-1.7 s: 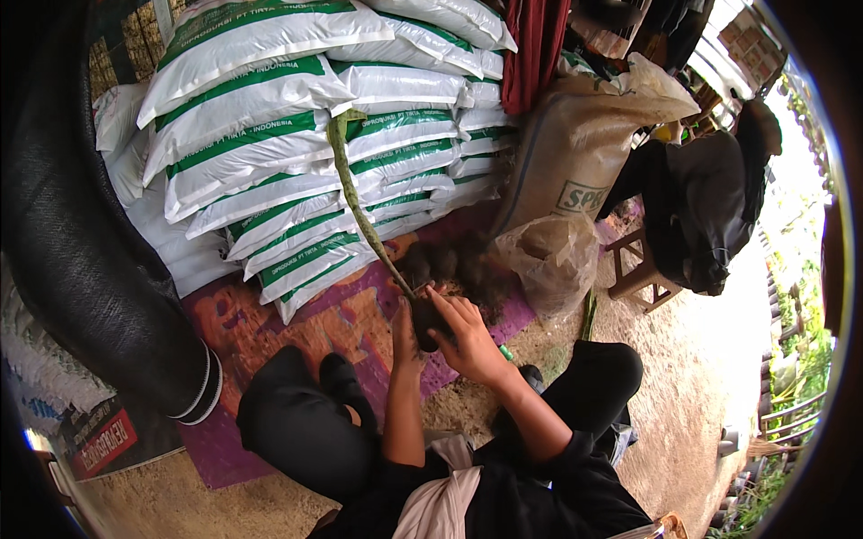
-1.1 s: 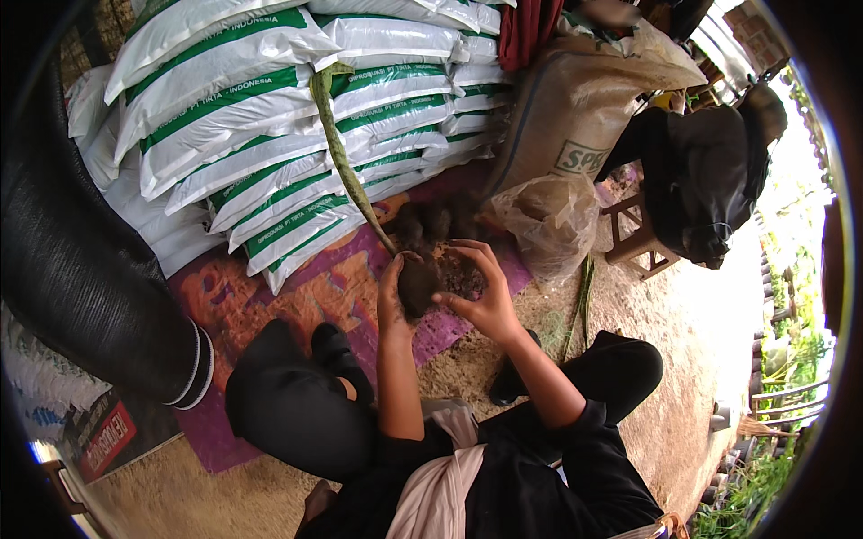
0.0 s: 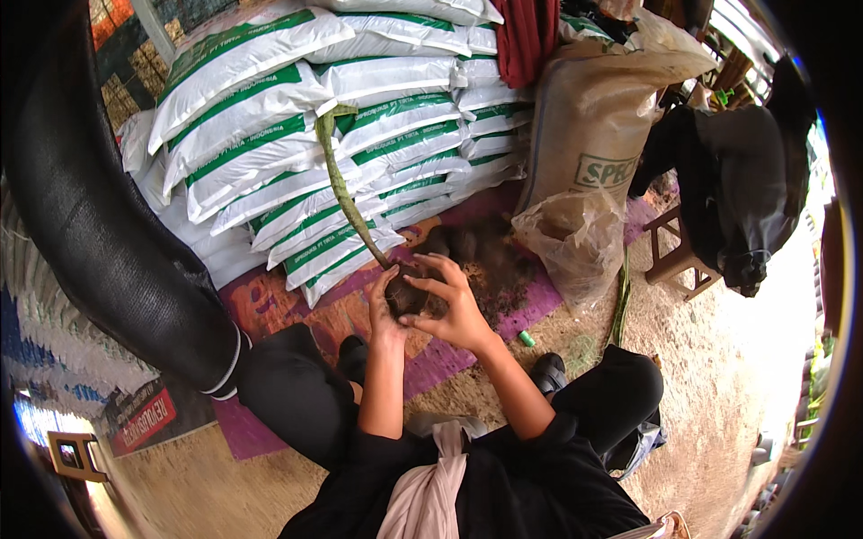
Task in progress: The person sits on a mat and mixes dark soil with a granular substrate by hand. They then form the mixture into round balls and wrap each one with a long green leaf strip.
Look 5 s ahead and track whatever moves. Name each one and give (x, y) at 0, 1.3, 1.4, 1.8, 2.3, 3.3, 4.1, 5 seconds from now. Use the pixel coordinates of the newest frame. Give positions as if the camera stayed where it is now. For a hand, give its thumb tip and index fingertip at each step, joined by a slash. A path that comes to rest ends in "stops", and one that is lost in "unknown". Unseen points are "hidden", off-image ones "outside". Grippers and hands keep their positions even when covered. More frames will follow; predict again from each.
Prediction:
soil ball with a long green leaf: (409, 292) (413, 288) (417, 287) (419, 290) (419, 294) (432, 286) (428, 296) (444, 293)
left hand: (388, 268)/(408, 262) (376, 271)/(409, 259) (372, 275)/(407, 264) (385, 273)/(413, 256) (396, 271)/(417, 260) (392, 274)/(415, 264) (402, 277)/(423, 273) (425, 268)/(450, 263)
right hand: (411, 315)/(411, 278) (414, 309)/(421, 269) (412, 308)/(423, 267) (413, 307)/(425, 271) (416, 313)/(414, 283) (426, 304)/(440, 266) (423, 318)/(426, 278) (437, 305)/(455, 270)

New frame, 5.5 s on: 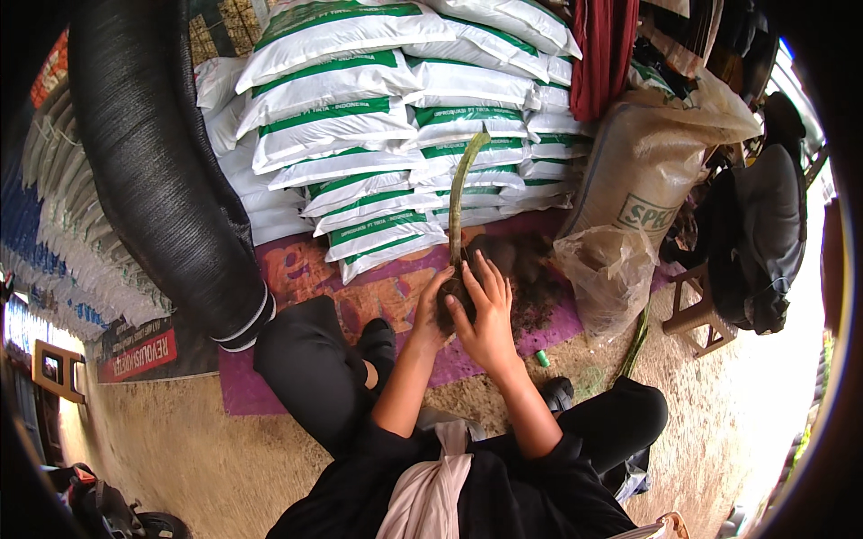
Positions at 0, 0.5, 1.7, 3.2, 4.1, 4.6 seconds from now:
soil ball with a long green leaf: (454, 299) (495, 284) (460, 290) stops
small dark soil clump: hidden hidden (595, 319) (519, 309) (504, 312) (504, 312)
left hand: (442, 270)/(461, 267) (486, 250)/(504, 251) (452, 268)/(471, 267) stops
right hand: (451, 301)/(466, 265) (505, 329)/(514, 273) (588, 307)/(587, 302) (510, 305)/(521, 300) (536, 302)/(554, 290) (525, 308)/(546, 294)

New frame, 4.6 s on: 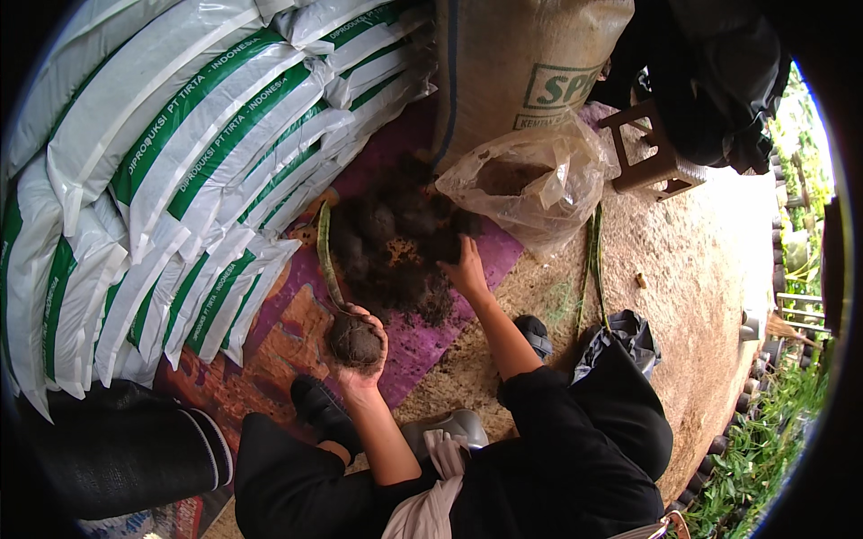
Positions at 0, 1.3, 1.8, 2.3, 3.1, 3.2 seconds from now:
soil ball with a long green leaf: (353, 338) (334, 347) stops
dark soil lump: (446, 248) (408, 258) (403, 257) (397, 256) (431, 245) (430, 246)
left hand: (324, 328)/(346, 303) (305, 336)/(324, 312) (304, 339)/(321, 316) (306, 338)/(323, 317) stops
right hand: (440, 262)/(458, 231) (404, 268)/(407, 245) (363, 280)/(359, 271) (383, 268)/(381, 258) (419, 264)/(416, 242) (419, 264)/(415, 241)

